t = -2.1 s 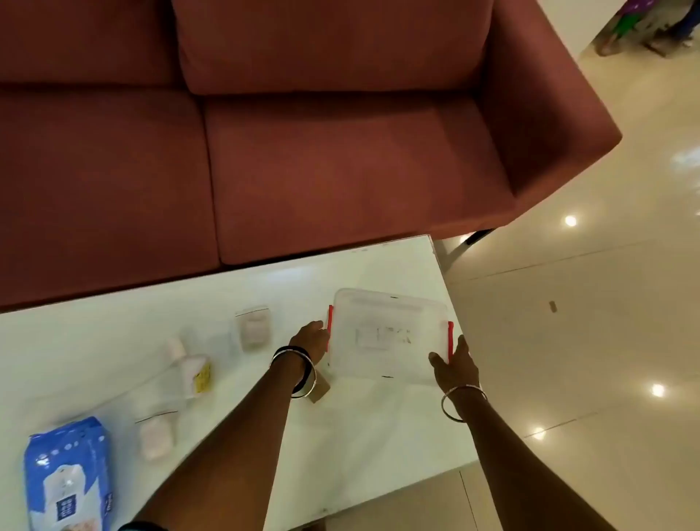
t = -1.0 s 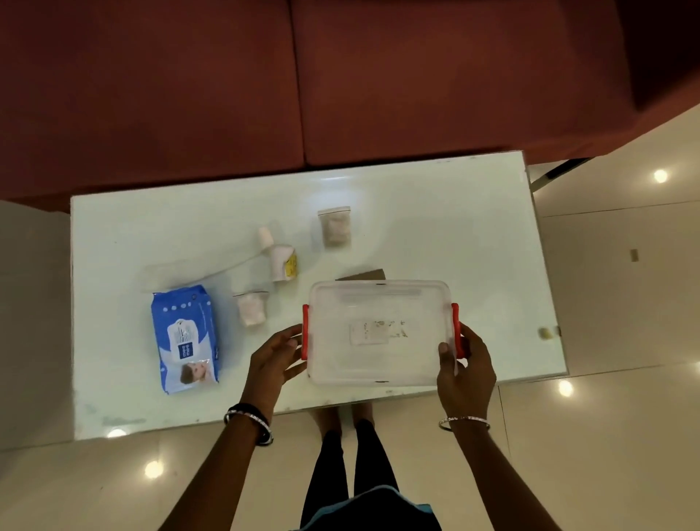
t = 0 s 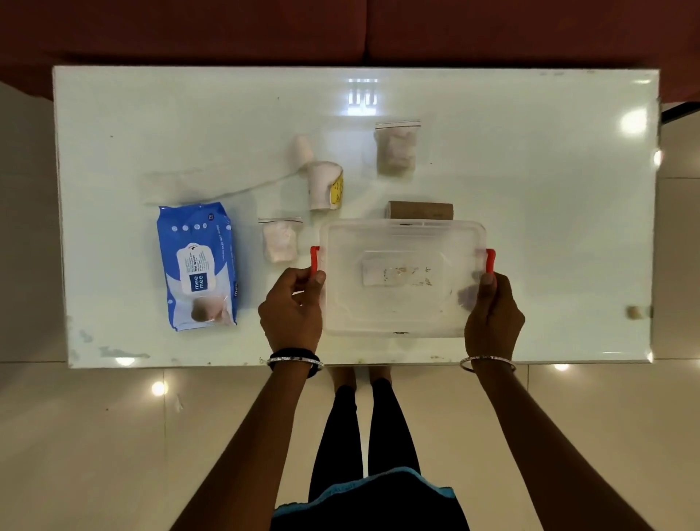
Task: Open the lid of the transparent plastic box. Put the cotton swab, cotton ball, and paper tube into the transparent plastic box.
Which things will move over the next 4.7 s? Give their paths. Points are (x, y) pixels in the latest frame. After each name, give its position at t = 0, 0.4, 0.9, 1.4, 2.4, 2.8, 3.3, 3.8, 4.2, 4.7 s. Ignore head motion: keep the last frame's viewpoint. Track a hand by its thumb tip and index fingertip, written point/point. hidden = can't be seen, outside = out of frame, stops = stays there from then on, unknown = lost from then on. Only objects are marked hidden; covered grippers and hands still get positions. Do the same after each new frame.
transparent plastic lid: (402, 277) (404, 279) (405, 278) (411, 278) (418, 282) (575, 321) (563, 226) (538, 223) stops
left hand: (317, 270)/(312, 271) (301, 269)/(305, 270) (314, 277)/(321, 272) (315, 275)/(324, 274) (315, 279)/(326, 278) (319, 280)/(327, 277) (313, 284)/(318, 275) (313, 284)/(319, 275) (303, 240)/(309, 245) (351, 178)/(309, 173)
right hand: (495, 277)/(479, 285) (503, 276)/(478, 287) (512, 275)/(508, 268) (307, 312)/(312, 247) (325, 327)/(342, 259) (607, 346)/(625, 301) (566, 293)/(584, 290) (524, 315)/(524, 310) (522, 228)/(515, 218) (432, 160)/(428, 149)

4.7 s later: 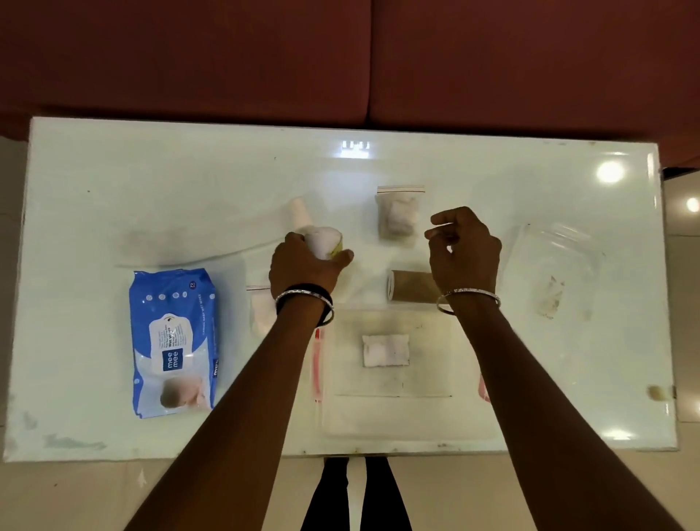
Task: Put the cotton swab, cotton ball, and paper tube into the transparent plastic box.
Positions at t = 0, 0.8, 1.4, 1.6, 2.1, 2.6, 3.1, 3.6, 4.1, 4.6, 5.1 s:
white cotton roll with yellow label: (323, 243) (295, 298) (293, 341) (287, 346) (315, 363) (419, 360) (389, 339) (398, 343) (389, 340) (397, 340) (397, 340)
small zip bag of cotton swabs: (400, 212) (408, 204) (364, 341) (362, 332) (357, 340) stops
small zip bag of cotton balls: (261, 310) (261, 310) (261, 310) (261, 310) (261, 310) (261, 310) (261, 310) (261, 310) (278, 312) (338, 343) (445, 369)
left hand: (351, 248)/(305, 238) (310, 298)/(288, 283) (309, 346)/(283, 318) (302, 353)/(277, 323) (327, 372)/(303, 336) (377, 392)/(366, 360) (321, 367)/(309, 332) (267, 321)/(245, 313) (291, 312)/(265, 311) (353, 356)/(332, 330) (364, 368)/(357, 351)
right hand: (441, 234)/(436, 221) (390, 209)/(410, 218) (356, 346)/(372, 338) (350, 340)/(370, 326) (383, 333)/(399, 322) (394, 360)/(422, 345) (368, 326)/(407, 321) (402, 325)/(426, 322) (402, 337)/(406, 336) (415, 343)/(405, 340) (450, 357)/(449, 356)

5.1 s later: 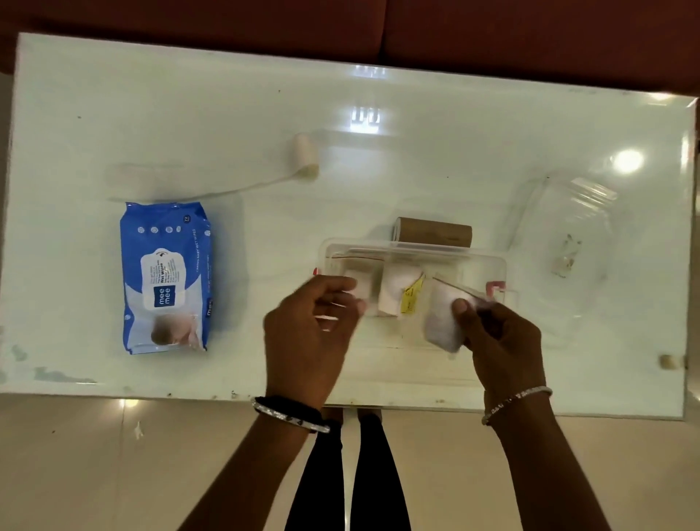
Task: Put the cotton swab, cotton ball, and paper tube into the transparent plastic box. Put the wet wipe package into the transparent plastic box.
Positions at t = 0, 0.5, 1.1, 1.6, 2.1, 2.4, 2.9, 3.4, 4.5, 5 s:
brown paper tube: (433, 233) (433, 233) (433, 233) (424, 234) (462, 168) (440, 293) (376, 338) (364, 329) stops
small zip bag of cotton balls: (450, 314) (434, 287) (437, 295) stops
white gauze bandage roll: (306, 155) (306, 155) (306, 155) (306, 155) (306, 155) (306, 155) (306, 155) (306, 155) (303, 165) (298, 185)
left hand: (364, 302)/(357, 284) (323, 288)/(319, 267) (327, 234)/(327, 224) (414, 227)/(394, 211) (389, 259)/(377, 225) (386, 250)/(376, 240) (352, 258)/(338, 233) (330, 275)/(319, 261) (247, 202)/(242, 187) (289, 197)/(280, 172)
right hand: (456, 301)/(455, 301) (458, 285)/(450, 277) (497, 216)/(491, 220) (439, 249)/(428, 221) (455, 194)/(466, 174) (451, 325)/(461, 285) (384, 346)/(398, 324) (390, 338)/(411, 324) (299, 178)/(290, 149) (263, 195)/(300, 169)

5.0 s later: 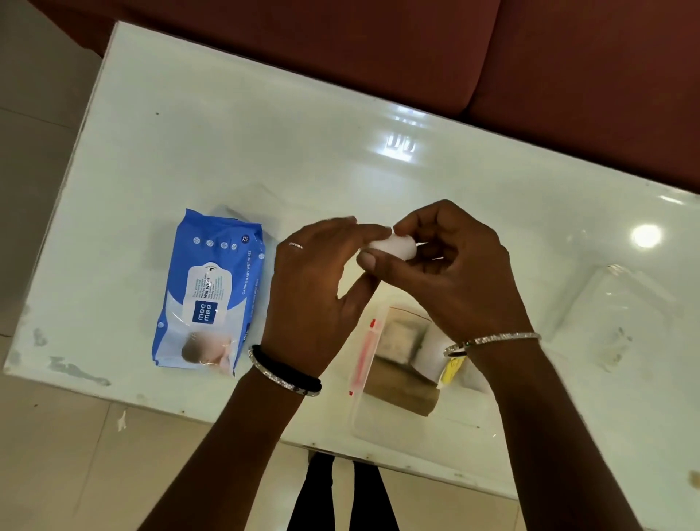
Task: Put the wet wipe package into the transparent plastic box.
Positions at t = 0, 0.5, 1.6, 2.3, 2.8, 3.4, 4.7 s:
white gauze bandage roll: (392, 247) (411, 292) (440, 345) (446, 359) (439, 361) (435, 359) (429, 376)
left hand: (379, 258)/(373, 228) (424, 317)/(416, 278) (434, 364)/(428, 315) (445, 365)/(439, 331) (439, 373)/(433, 333) (435, 371)/(431, 332) (420, 370)/(425, 353)
right hand: (363, 257)/(397, 233) (444, 282)/(424, 263) (468, 359)/(454, 321) (467, 365)/(457, 329) (471, 363)/(445, 335) (480, 359)/(437, 327) (435, 378)/(430, 341)

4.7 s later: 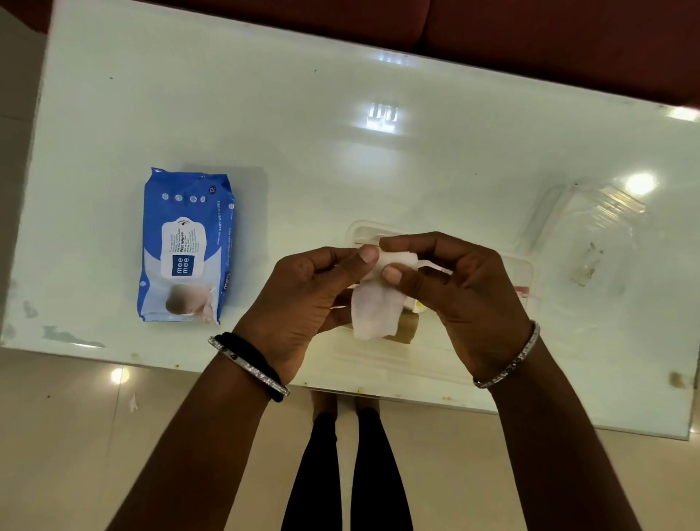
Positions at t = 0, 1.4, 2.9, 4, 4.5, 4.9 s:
blue wet wipes package: (186, 245) (186, 245) (186, 245) (197, 272) (290, 267) (427, 291)
white gauze bandage roll: (387, 274) (453, 316) hidden hidden hidden hidden
left hand: (370, 258)/(382, 254) (383, 298)/(374, 275) (198, 312)/(184, 301) (172, 303)/(178, 307) (232, 286)/(233, 268) (371, 263)/(368, 284)
right hand: (392, 274)/(388, 246) (445, 335)/(442, 314) (265, 213)/(263, 216) (203, 217)/(220, 224) (345, 235)/(354, 221) (493, 295)/(484, 282)

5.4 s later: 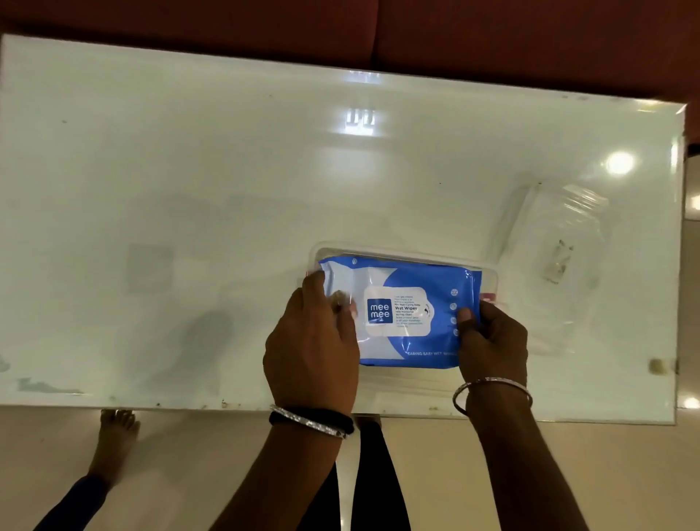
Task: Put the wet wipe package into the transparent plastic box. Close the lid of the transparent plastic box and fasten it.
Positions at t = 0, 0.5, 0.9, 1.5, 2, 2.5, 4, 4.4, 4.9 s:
transparent plastic box with red handles: (402, 323) (402, 323) (402, 323) (402, 323) (402, 323) (402, 323) (405, 320) (404, 324) (404, 307)
transparent plastic lid: (558, 262) (558, 262) (558, 262) (558, 262) (557, 263) (599, 227) (409, 318) (408, 323) (408, 308)
left hand: (348, 288)/(321, 268) (404, 341)/(379, 276) (403, 318)/(387, 288) (567, 190)/(571, 183) (573, 187)/(563, 166) (566, 113)/(546, 139) (325, 290)/(301, 272) (319, 296)/(302, 312) (322, 277)/(310, 321)
right hand: (461, 307)/(455, 309) (449, 299)/(466, 296) (451, 309)/(479, 281) (563, 346)/(570, 364) (552, 348)/(552, 346) (628, 340)/(657, 328) (503, 312)/(510, 311) (493, 320)/(507, 310) (492, 310)/(504, 304)

